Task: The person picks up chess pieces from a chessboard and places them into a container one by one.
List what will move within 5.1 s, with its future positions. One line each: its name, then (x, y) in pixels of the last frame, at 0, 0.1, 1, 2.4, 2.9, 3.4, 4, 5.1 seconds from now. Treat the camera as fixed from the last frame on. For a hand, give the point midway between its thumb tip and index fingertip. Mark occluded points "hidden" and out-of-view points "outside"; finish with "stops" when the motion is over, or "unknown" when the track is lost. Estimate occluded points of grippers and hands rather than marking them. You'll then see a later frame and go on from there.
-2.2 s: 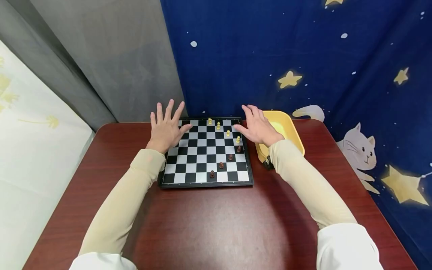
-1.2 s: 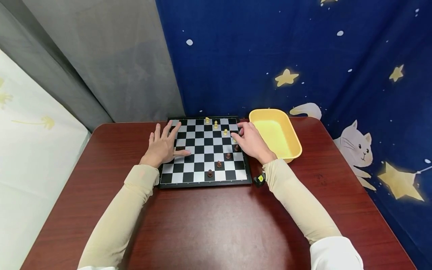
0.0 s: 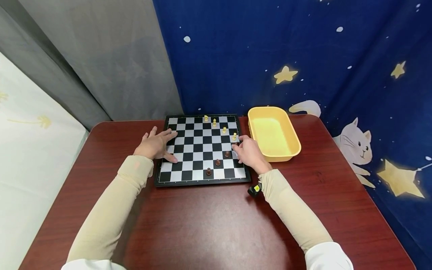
dark brown chess pawn: hidden hidden (236, 145) (235, 145) (235, 144) (233, 142) (233, 136) (251, 125)
right hand: (232, 142) (232, 142) (231, 146) (231, 146) (230, 146) (229, 145) (231, 140) (251, 129)

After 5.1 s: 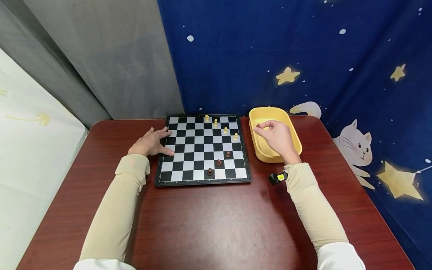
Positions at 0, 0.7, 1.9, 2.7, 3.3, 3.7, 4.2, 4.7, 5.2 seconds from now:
dark brown chess pawn: (258, 126) (276, 123) (269, 126) stops
right hand: (253, 129) (271, 127) (273, 126) (266, 127) (253, 131) (244, 135) (236, 142) (228, 146) (225, 151)

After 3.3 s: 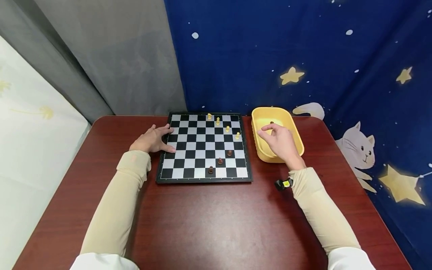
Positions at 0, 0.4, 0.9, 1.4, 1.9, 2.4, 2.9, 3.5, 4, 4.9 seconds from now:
right hand: (256, 131) (247, 134) (238, 141) (230, 146) (227, 150) (225, 153) (226, 154) (225, 154) (225, 154) (226, 151)

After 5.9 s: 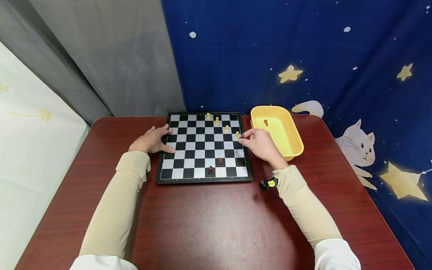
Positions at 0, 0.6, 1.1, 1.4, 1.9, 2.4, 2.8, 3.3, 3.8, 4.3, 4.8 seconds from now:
dark brown chess pawn: (242, 137) (252, 131) (264, 127) (268, 126) (273, 125) (275, 125) (273, 132) (262, 146) hidden hidden hidden
right hand: (237, 140) (247, 135) (259, 130) (263, 129) (268, 129) (270, 130) (272, 129) (271, 129) (260, 133) (250, 138) (239, 147)

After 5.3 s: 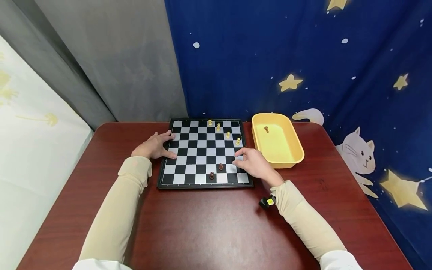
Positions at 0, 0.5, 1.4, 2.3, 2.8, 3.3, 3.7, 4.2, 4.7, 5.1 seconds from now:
dark brown chess pawn: (221, 167) (221, 167) (221, 167) (221, 168) (222, 168) (225, 163) (230, 155) (238, 147) (252, 137) (258, 134)
right hand: (230, 160) (223, 166) (219, 169) (217, 170) (217, 170) (221, 164) (225, 157) (233, 150) (246, 141) (253, 138)

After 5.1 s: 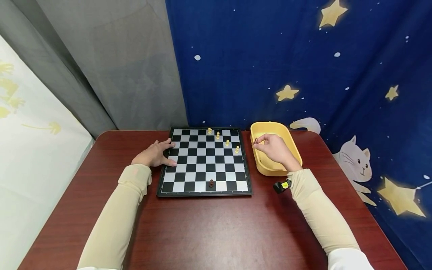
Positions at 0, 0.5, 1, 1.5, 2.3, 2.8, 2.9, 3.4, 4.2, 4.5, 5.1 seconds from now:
dark brown chess pawn: (257, 141) (262, 139) (271, 138) (272, 140) (259, 151) stops
right hand: (252, 145) (258, 142) (267, 142) (268, 143) (262, 141) (248, 146) (245, 148) (229, 160) (211, 179) (209, 182) (206, 185)

